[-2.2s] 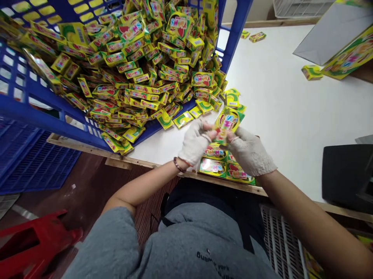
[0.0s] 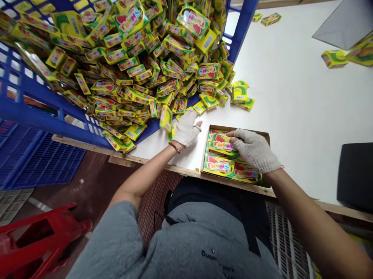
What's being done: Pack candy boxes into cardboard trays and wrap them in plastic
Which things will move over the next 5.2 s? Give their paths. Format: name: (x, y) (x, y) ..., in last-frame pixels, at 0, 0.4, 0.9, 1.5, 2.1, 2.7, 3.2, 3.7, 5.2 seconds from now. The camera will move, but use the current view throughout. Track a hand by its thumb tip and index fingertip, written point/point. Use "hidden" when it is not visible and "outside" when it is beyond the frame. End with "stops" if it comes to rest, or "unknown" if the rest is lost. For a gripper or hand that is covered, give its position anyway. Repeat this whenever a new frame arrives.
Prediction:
yellow-green candy box: hidden hidden (189, 115) (223, 133) (219, 134) stops
yellow-green candy box: hidden hidden hidden hidden hidden (215, 114) (220, 149) (214, 149) (214, 149)
left hand: (202, 124)/(201, 119) (188, 119)/(187, 116) (184, 114)/(184, 121) (217, 127)/(215, 131) (206, 127)/(206, 129) (207, 121)/(212, 115) (213, 145)/(214, 135) (178, 140)/(175, 136) (197, 126)/(201, 119)
right hand: (229, 139)/(223, 139) (218, 145)/(215, 148) (225, 137)/(220, 131) (230, 134)/(229, 128) (217, 151)/(223, 130) unknown

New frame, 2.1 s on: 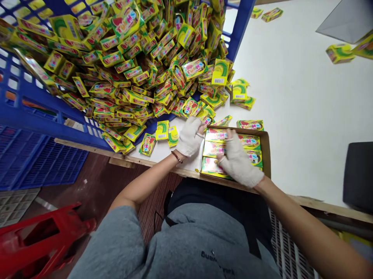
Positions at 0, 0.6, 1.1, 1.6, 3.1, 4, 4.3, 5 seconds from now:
yellow-green candy box: hidden (213, 114) (219, 150) (212, 149) (212, 149) hidden hidden hidden
left hand: (204, 127)/(204, 129) (205, 122)/(209, 115) (211, 146)/(212, 136) (176, 141)/(174, 137) (196, 126)/(199, 119) (219, 131)/(226, 123) (223, 137)/(224, 131) (234, 148)/(232, 145)

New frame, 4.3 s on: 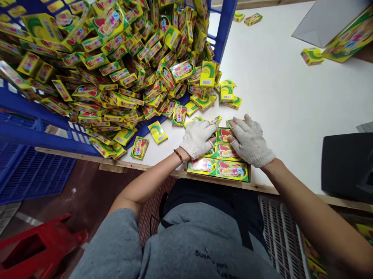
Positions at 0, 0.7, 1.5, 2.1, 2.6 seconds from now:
yellow-green candy box: hidden (195, 123) (227, 111) (230, 165) (232, 169)
left hand: (214, 137)/(215, 131) (225, 147)/(223, 144) (211, 114)/(224, 101) (192, 124)/(191, 117) unknown
right hand: (229, 136)/(226, 125) (233, 142)/(230, 134) (234, 144)/(230, 134) (229, 158)/(223, 157) (225, 162)/(220, 155)

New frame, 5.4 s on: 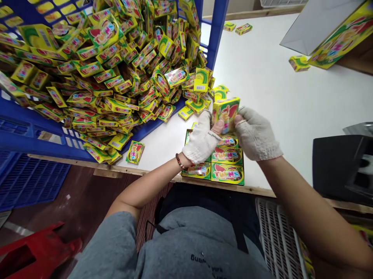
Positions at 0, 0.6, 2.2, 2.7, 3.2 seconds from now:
yellow-green candy box: (226, 115) (222, 138) hidden hidden hidden
left hand: (219, 119)/(216, 114) (216, 144)/(215, 145) (244, 160)/(247, 139) (149, 144)/(147, 146) unknown
right hand: (231, 113)/(223, 115) (224, 139)/(215, 133) (232, 129)/(235, 122) (205, 174)/(197, 165) (204, 184)/(195, 166)

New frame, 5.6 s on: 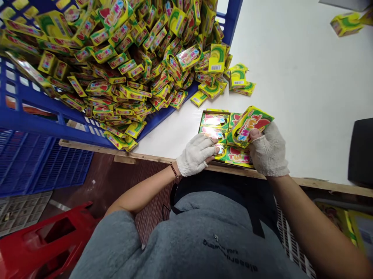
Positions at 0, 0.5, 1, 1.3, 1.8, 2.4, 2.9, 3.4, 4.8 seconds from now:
yellow-green candy box: (251, 126) (242, 126) (208, 136) (207, 134) (207, 134) (207, 134) (207, 134) (207, 134) hidden
yellow-green candy box: hidden hidden hidden hidden hidden (212, 105) (214, 119) (213, 118) (209, 116)
left hand: (215, 158)/(220, 152) (215, 176)/(224, 161) (206, 127)/(204, 125) (197, 114)/(198, 112) (199, 107)/(199, 99) (200, 107)/(199, 106) (205, 112)/(206, 111) (205, 106)/(204, 111) (231, 145)/(233, 128)
right hand: (248, 129)/(248, 124) (238, 125)/(243, 122) (205, 130)/(199, 131) (208, 132)/(208, 138) (205, 136)/(201, 128) (214, 105)/(207, 100) (215, 113)/(208, 115) (211, 110)/(215, 116) (268, 74)/(247, 83)

